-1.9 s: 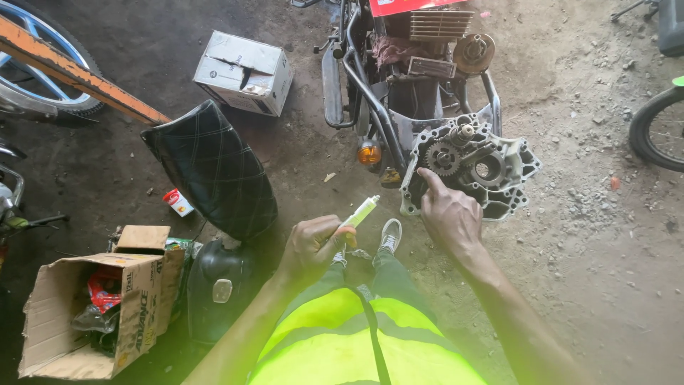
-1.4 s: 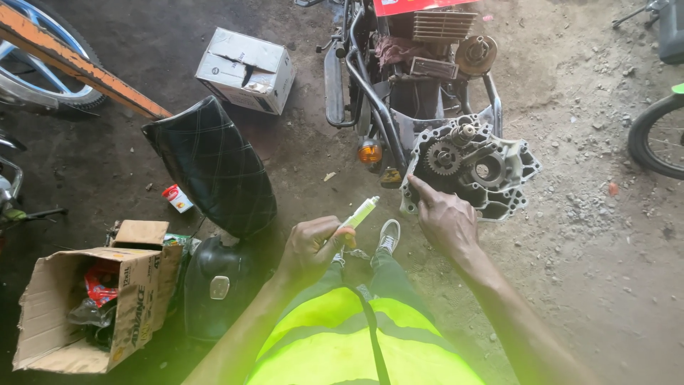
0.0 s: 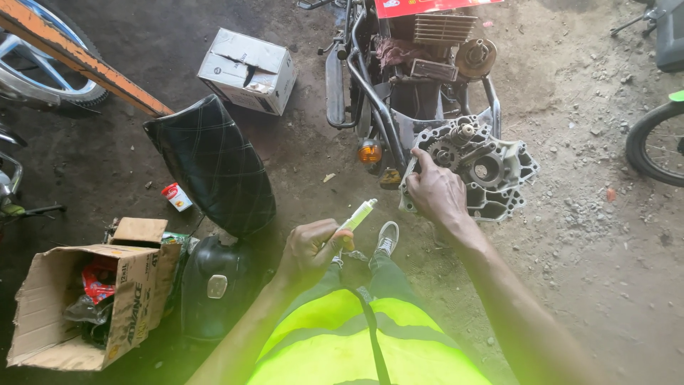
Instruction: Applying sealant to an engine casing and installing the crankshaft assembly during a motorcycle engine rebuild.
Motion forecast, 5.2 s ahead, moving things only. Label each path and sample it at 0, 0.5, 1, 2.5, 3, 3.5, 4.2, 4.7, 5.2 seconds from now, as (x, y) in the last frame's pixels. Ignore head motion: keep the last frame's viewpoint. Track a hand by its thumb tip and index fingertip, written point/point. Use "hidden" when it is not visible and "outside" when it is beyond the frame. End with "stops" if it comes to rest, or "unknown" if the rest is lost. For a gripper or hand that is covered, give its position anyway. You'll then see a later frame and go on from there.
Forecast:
yellow-white sealant tube: (355, 218) (358, 220) (360, 220) (365, 221) (363, 229) (367, 229) (367, 229) (372, 223) (389, 238)
left hand: (347, 229)/(347, 252) (350, 232)/(347, 256) (353, 232)/(350, 256) (358, 231)/(352, 256) (357, 239)/(352, 263) (359, 242)/(350, 266) (360, 239)/(349, 265) (364, 233)/(354, 259) (380, 245)/(366, 266)
right hand: (413, 179)/(411, 153) (414, 186)/(412, 160) (402, 176)/(409, 152) (413, 211)/(403, 187) (383, 222)/(400, 189) (393, 235)/(403, 203) (392, 244)/(407, 203) (400, 250)/(414, 211) (416, 244)/(414, 215)

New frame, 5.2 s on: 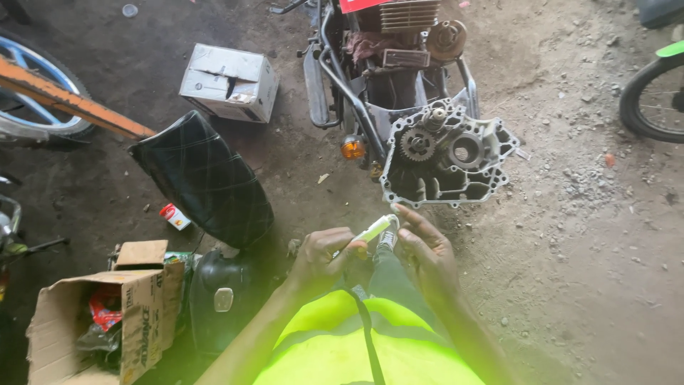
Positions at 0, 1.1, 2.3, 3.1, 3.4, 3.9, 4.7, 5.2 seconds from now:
right hand: (398, 235)/(393, 206) (396, 241)/(409, 205) (377, 230)/(387, 190) (417, 235)/(431, 201) (406, 240)/(420, 203) (411, 242)/(419, 208) (413, 242)/(438, 200) (421, 237)/(438, 200)

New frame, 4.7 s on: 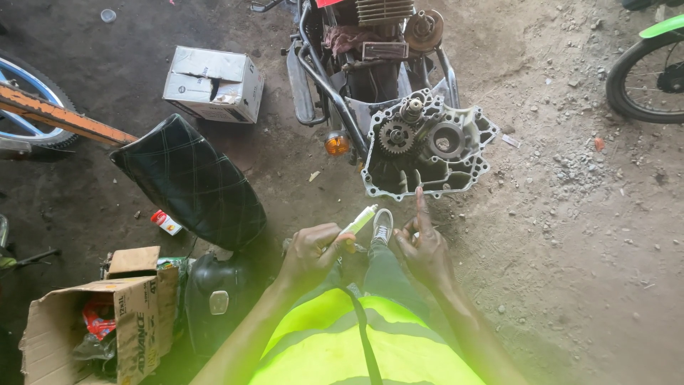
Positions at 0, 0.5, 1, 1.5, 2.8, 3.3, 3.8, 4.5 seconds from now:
yellow-white sealant tube: (357, 224) (354, 223) (354, 220) (355, 220) (357, 221) (359, 219) (370, 224) (398, 237)
left hand: (352, 233)/(346, 257) (350, 232)/(343, 257) (348, 229)/(342, 253) (349, 228)/(341, 253) (351, 228)/(346, 252) (353, 228)/(348, 252) (364, 231)/(356, 255) (389, 246)/(378, 266)
right hand: (399, 235)/(421, 191) (406, 230)/(422, 192) (425, 231)/(441, 194) (421, 234)/(438, 198) (438, 234)/(446, 193) (454, 226)/(458, 191) (450, 235)/(458, 198) (431, 242)/(431, 215)

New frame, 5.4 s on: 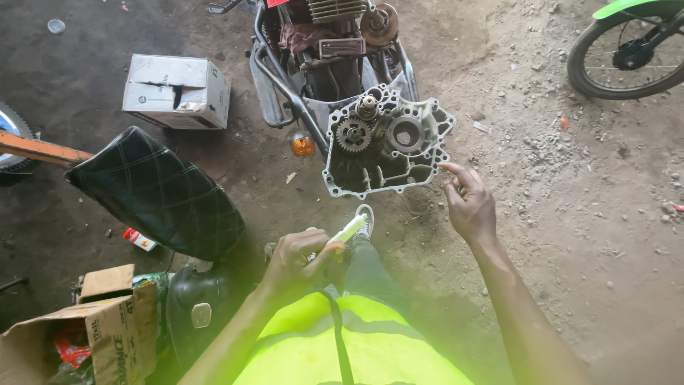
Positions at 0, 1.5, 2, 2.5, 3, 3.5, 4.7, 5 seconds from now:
yellow-white sealant tube: (345, 233) (346, 222) (349, 219) (350, 219) (348, 217) (356, 214) (364, 218) (367, 219)
left hand: (338, 243)/(328, 266) (342, 233)/(335, 255) (344, 230)/(336, 254) (346, 229)/(337, 254) (344, 229)/(338, 252) (352, 224)/(345, 247) (355, 226)/(345, 250) (357, 227)/(347, 248)
right hand: (449, 186)/(440, 168) (449, 183)/(446, 163) (444, 194)/(435, 177) (444, 181)/(437, 159) (445, 185)/(434, 169) (454, 178)/(447, 152) (410, 209)/(398, 186) (403, 215)/(390, 190)

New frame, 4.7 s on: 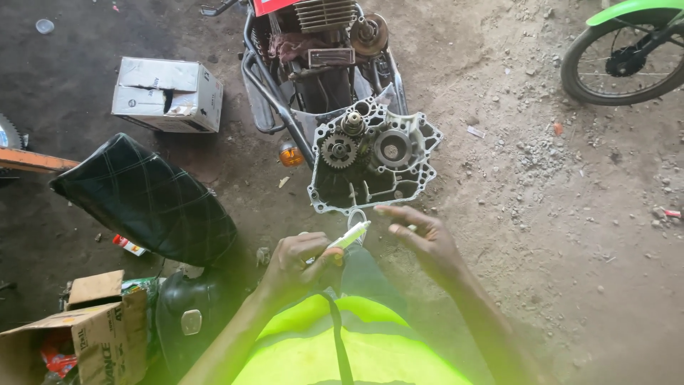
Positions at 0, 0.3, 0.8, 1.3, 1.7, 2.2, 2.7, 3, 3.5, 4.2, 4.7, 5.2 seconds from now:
yellow-white sealant tube: (347, 238) (351, 238) (346, 228) (348, 218) (350, 214) (351, 211) (349, 212) (353, 211) (352, 215) (349, 218) (341, 225) (333, 234)
left hand: (337, 247)/(328, 270) (340, 247)/(331, 268) (338, 238)/(325, 262) (342, 230)/(332, 255) (341, 225)/(336, 248) (344, 222)/(340, 245) (343, 222)/(339, 246) (347, 222)/(343, 243) (345, 226)/(340, 249) (338, 228)/(334, 250) (335, 233)/(327, 259) (327, 245)/(316, 272)
right hand: (394, 228)/(382, 205) (386, 236)/(373, 210) (445, 183)/(434, 162) (439, 179)/(427, 159) (437, 184)/(425, 165) (445, 177)/(430, 165) (446, 195)/(431, 181) (442, 196)/(428, 178) (441, 192)/(430, 170) (419, 224)/(411, 201) (417, 218)/(411, 193) (435, 206)/(427, 182)

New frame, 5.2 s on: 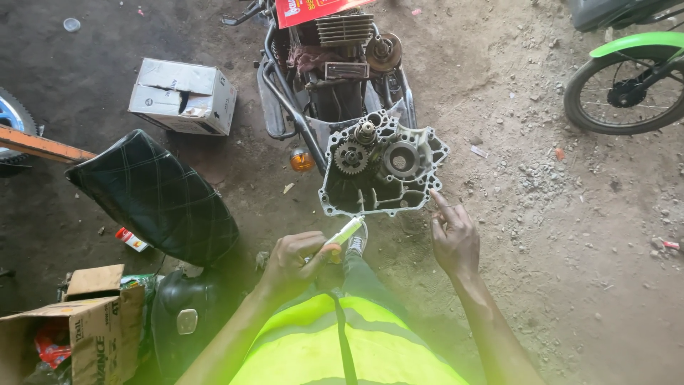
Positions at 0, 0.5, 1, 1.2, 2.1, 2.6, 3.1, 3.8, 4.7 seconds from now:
yellow-white sealant tube: (342, 234) (345, 236) (348, 236) (349, 233) (362, 217) (367, 210) (368, 207) (364, 210) (355, 213)
left hand: (337, 244)/(324, 270) (339, 246)/(328, 270) (343, 252)/(344, 259) (345, 249)/(344, 258) (359, 232)/(359, 241) (362, 225)/(364, 231) (363, 222)/(364, 229) (360, 224)/(360, 232) (353, 228)/(354, 236)
right hand: (439, 217)/(433, 194) (438, 211)/(431, 190) (435, 196)/(431, 175) (447, 179)/(448, 158) (454, 179)/(453, 153) (454, 171)/(450, 150) (451, 166)/(447, 143) (440, 159)/(435, 141) (431, 153)/(435, 143)

